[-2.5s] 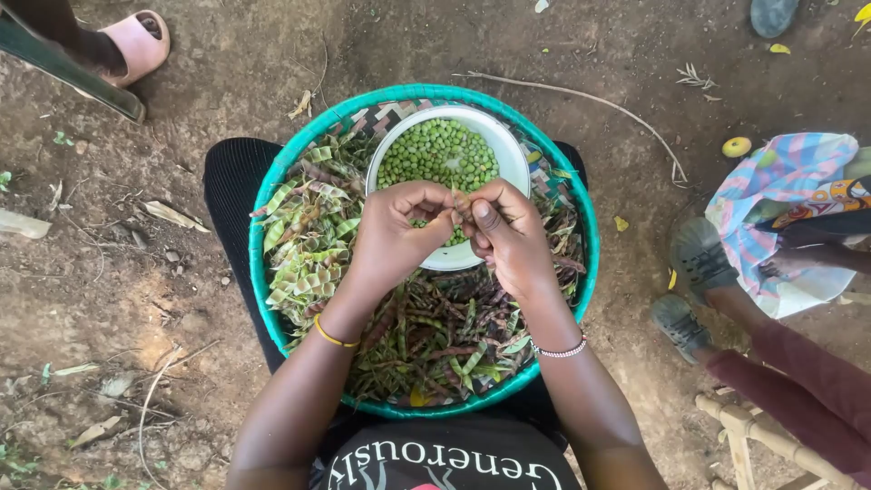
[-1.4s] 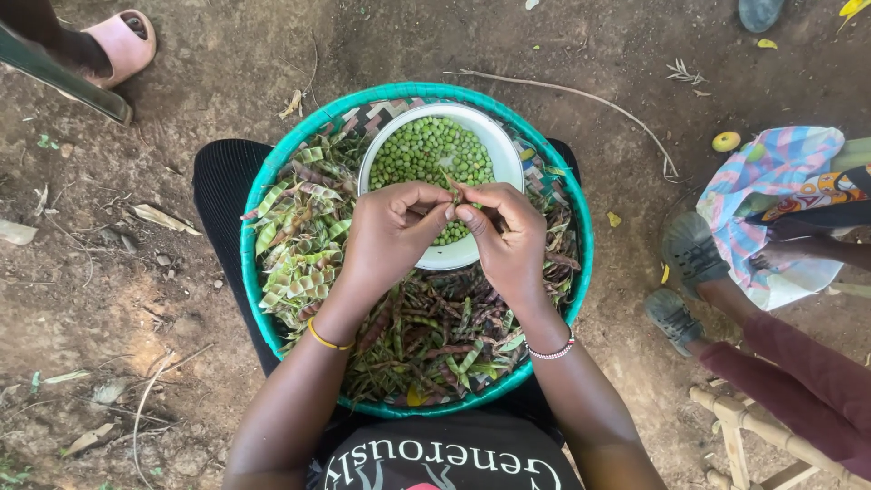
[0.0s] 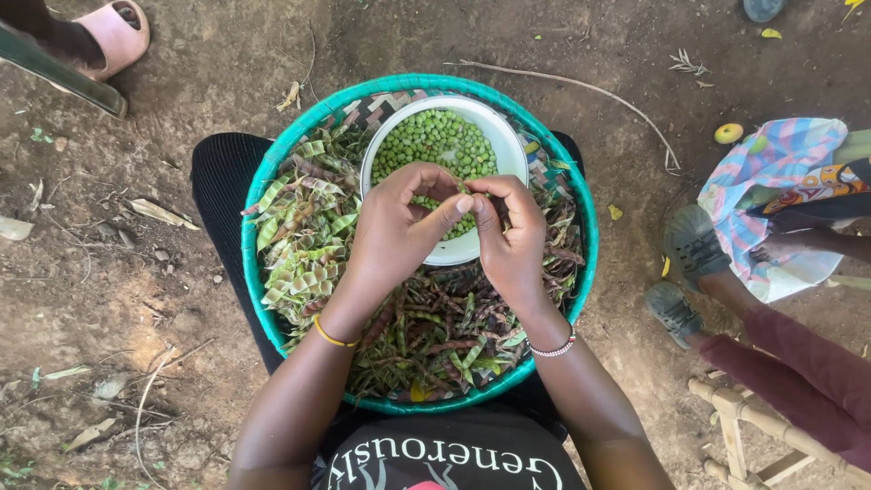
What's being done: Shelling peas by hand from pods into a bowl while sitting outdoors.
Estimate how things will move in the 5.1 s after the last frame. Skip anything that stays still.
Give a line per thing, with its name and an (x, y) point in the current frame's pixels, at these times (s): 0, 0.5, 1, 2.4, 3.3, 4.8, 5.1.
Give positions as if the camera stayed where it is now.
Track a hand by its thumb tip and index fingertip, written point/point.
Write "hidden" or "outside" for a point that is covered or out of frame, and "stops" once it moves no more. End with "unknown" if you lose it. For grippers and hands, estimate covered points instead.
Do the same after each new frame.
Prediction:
green pea pod: (463, 189) (460, 184) (463, 189) (456, 192) (444, 183) (462, 199) (462, 198)
left hand: (466, 196)/(456, 182) (450, 188)/(458, 175) (453, 192)/(455, 186) (437, 186)/(448, 181) (422, 178)/(434, 171) (449, 195)/(464, 189) (448, 196)/(462, 190)
right hand: (478, 191)/(469, 180) (488, 187)/(469, 185) (465, 194)/(470, 186) (452, 205)/(475, 193) (457, 200)/(476, 188) (443, 214)/(467, 193) (462, 205)/(473, 194)

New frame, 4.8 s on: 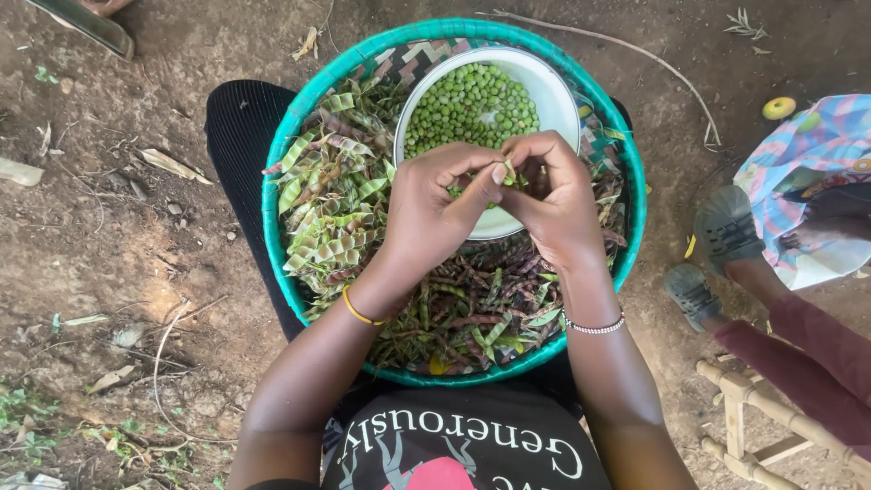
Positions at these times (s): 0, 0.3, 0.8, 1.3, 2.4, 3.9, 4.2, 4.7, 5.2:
green pea pod: (508, 170) (508, 168) (511, 170) (497, 160) (487, 158) (507, 150) (492, 157) (506, 163) (432, 265)
left hand: (497, 165)/(514, 159) (494, 165)/(511, 159) (500, 165)/(518, 161) (481, 149)/(495, 149) (463, 137)/(480, 140) (505, 163)/(514, 150) (505, 168)/(487, 167) (464, 137)/(472, 144) (488, 227)/(481, 227)
right hand: (484, 185)/(512, 162) (506, 176)/(517, 164) (499, 177)/(511, 161) (507, 172)/(508, 155) (505, 184)/(503, 161) (536, 157)/(529, 160) (530, 169)/(526, 165) (540, 180)/(546, 179) (580, 162)/(574, 128)

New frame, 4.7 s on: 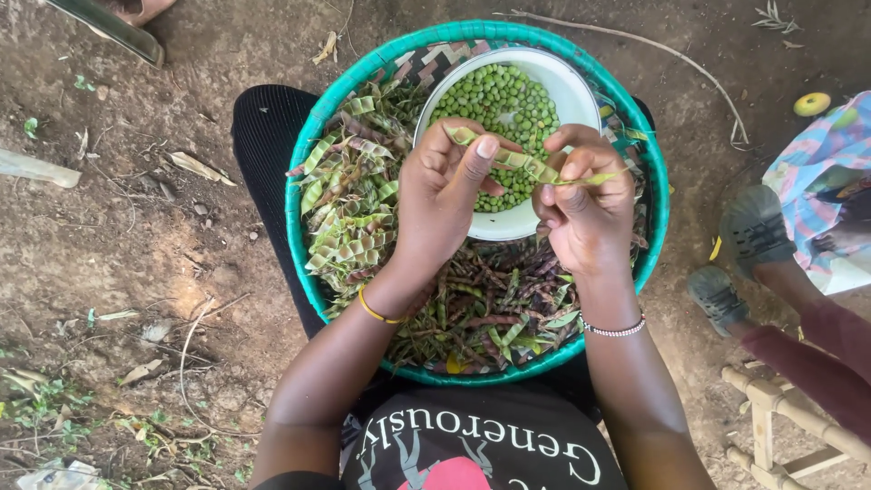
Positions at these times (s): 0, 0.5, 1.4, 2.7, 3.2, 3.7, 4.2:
green pea pod: (525, 163) (452, 264) hidden hidden hidden hidden hidden
purple-brown pea pod: hidden hidden (542, 159) (556, 209) (557, 218) (555, 235) (540, 175)
left hand: (484, 138)/(492, 144) (507, 227)/(500, 227) (518, 185)/(521, 173) (549, 220)/(560, 197) (549, 223)/(567, 218) (543, 236)/(571, 218) (521, 192)/(531, 187)
right hand: (560, 180)/(565, 179) (600, 161)/(595, 127) (547, 169)/(543, 151) (574, 191)/(558, 198) (567, 197)/(548, 205) (569, 209)/(549, 216) (549, 168)/(559, 150)

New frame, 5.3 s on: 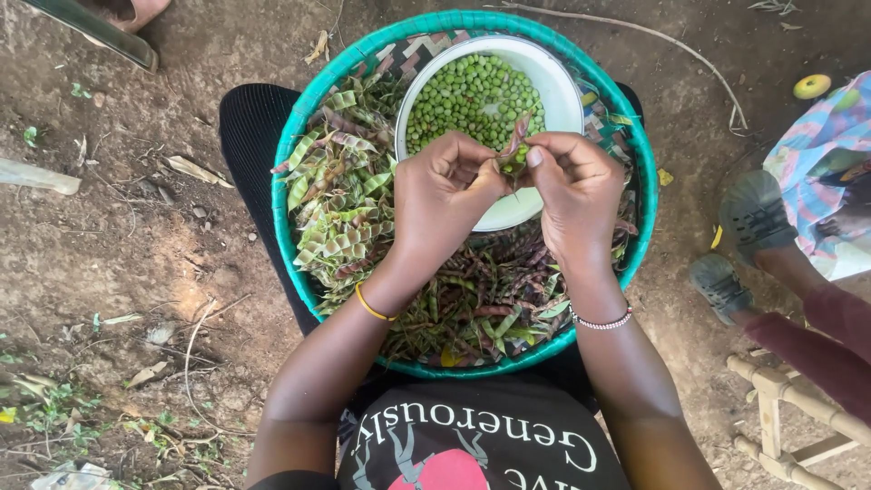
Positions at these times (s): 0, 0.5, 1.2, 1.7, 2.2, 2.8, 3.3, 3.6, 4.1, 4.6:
purple-brown pea pod: (513, 147) (518, 155) (500, 150) (494, 154) (484, 154) (494, 147) (495, 154) (489, 157) (497, 161) (501, 164)
left hand: (486, 164)/(490, 159) (495, 175)/(497, 170) (508, 155)/(499, 130) (478, 150)/(499, 120) (462, 151)/(482, 133) (492, 143)/(479, 124) (494, 149)/(496, 131) (474, 137)/(482, 125) (489, 148)/(498, 139) (485, 155)/(505, 144)
right hand: (530, 150)/(528, 142) (527, 148)/(523, 140) (505, 152)/(494, 151) (523, 146)/(495, 141) (496, 161)/(488, 142) (503, 162)/(494, 145) (505, 152)/(504, 143) (470, 188)/(490, 138) (499, 176)/(480, 164) (510, 155)/(479, 142)

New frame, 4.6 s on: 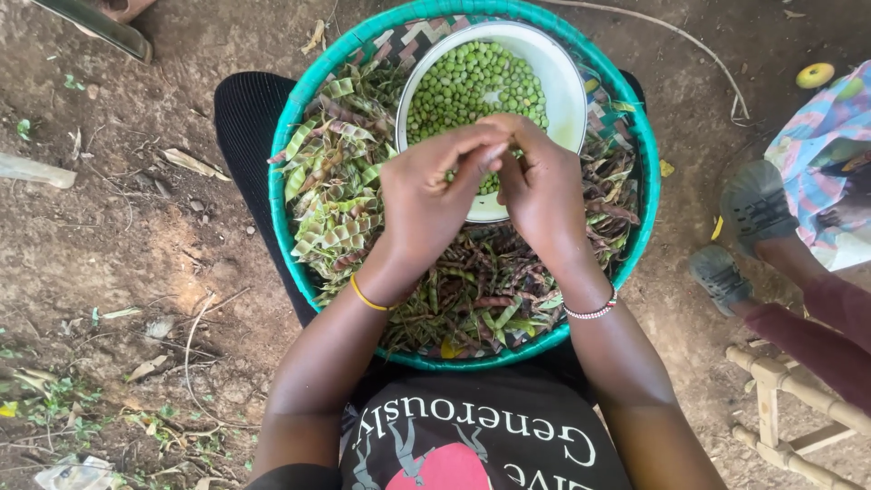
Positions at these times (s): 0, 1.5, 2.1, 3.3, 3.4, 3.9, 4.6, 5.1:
round woven basket with teal rim: (464, 184) (471, 223) (474, 224) (462, 197) stops
tan dry pea pod: hidden hidden hidden hidden hidden (576, 251) (583, 224) hidden
left hand: (485, 143)/(506, 132) (467, 339)/(494, 331) (475, 373)/(434, 381) (484, 255)/(487, 227) (486, 251)/(486, 235) (496, 271)/(468, 262) (489, 262)/(457, 265) (461, 244)/(448, 241)
right hand: (510, 144)/(479, 131) (622, 305)/(598, 291) (533, 385)/(534, 373) (532, 268)/(539, 238) (514, 282)/(516, 254) (603, 261)/(602, 263) (616, 227)/(614, 221) (514, 272)/(514, 247)

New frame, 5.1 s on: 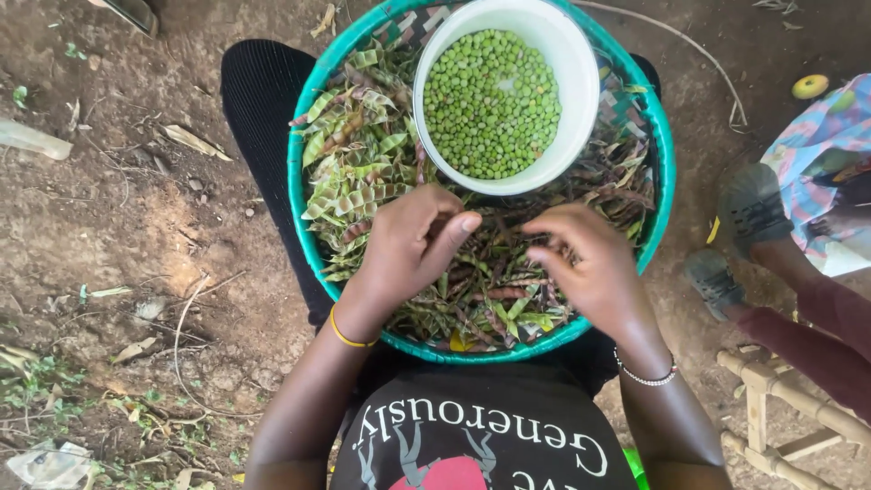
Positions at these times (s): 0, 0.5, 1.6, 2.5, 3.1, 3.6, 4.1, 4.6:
small pale green pea pod: hidden hidden (474, 212) (431, 198) (497, 257) hidden hidden hidden
dark mottled pea pod: hidden hidden (561, 228) (532, 241) (568, 234) (564, 240) hidden hidden
left hand: (478, 217)/(464, 216) (472, 264)/(460, 264) (479, 225)/(468, 238) (448, 206)/(454, 206) (487, 255)/(500, 259) (473, 264)/(485, 270) (460, 223)/(465, 215) (463, 224)/(460, 214)
right hand: (527, 251)/(528, 226) (540, 271)/(534, 268) (574, 241)/(573, 205) (555, 238)/(554, 235) (563, 239)/(571, 229) (579, 234)/(563, 238) (532, 277)/(533, 258) (511, 280)/(518, 271)

